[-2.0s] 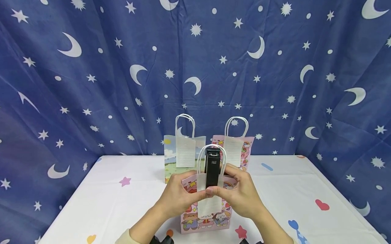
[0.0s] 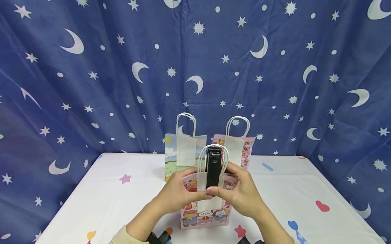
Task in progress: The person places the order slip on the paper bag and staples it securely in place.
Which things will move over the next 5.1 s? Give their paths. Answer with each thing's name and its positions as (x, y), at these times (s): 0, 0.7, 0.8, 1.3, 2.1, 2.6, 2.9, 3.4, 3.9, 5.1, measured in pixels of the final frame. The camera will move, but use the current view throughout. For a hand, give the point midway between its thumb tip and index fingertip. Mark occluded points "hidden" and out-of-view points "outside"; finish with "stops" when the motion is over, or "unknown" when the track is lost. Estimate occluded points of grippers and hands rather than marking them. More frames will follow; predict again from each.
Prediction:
black stapler: (213, 167) (220, 167) (224, 165) (242, 157) (261, 143) (267, 147) (268, 150) (264, 157) (265, 164) (259, 180)
right hand: (208, 178) (221, 166) (223, 166) (237, 163) (261, 145) (268, 145) (269, 150) (266, 154) (267, 160) (263, 175)

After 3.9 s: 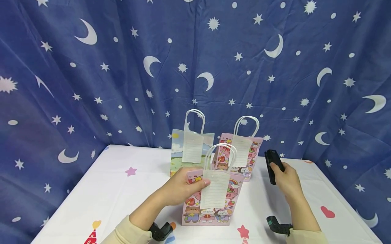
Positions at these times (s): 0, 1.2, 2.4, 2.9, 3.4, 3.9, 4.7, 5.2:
black stapler: (274, 166) (267, 182) stops
left hand: (212, 179) (212, 180) (212, 180) (211, 180) (211, 180) (210, 180) (204, 186) (203, 185)
right hand: (274, 162) (269, 177) (269, 165) (269, 151) (245, 161) (232, 175) (221, 186) (221, 189)

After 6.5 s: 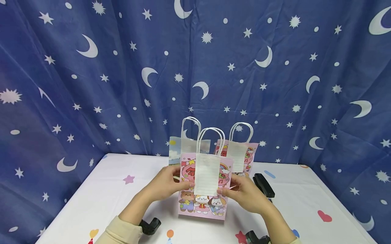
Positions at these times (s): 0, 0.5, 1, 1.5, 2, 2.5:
pink cartoon paper bag with order slip: (205, 186) (208, 181) (204, 178) (194, 174) (174, 179) (169, 183)
left hand: (192, 179) (187, 174) (185, 178) (174, 175) (157, 182) (153, 186)
right hand: (217, 187) (220, 185) (216, 179) (214, 176) (195, 187) (189, 189)

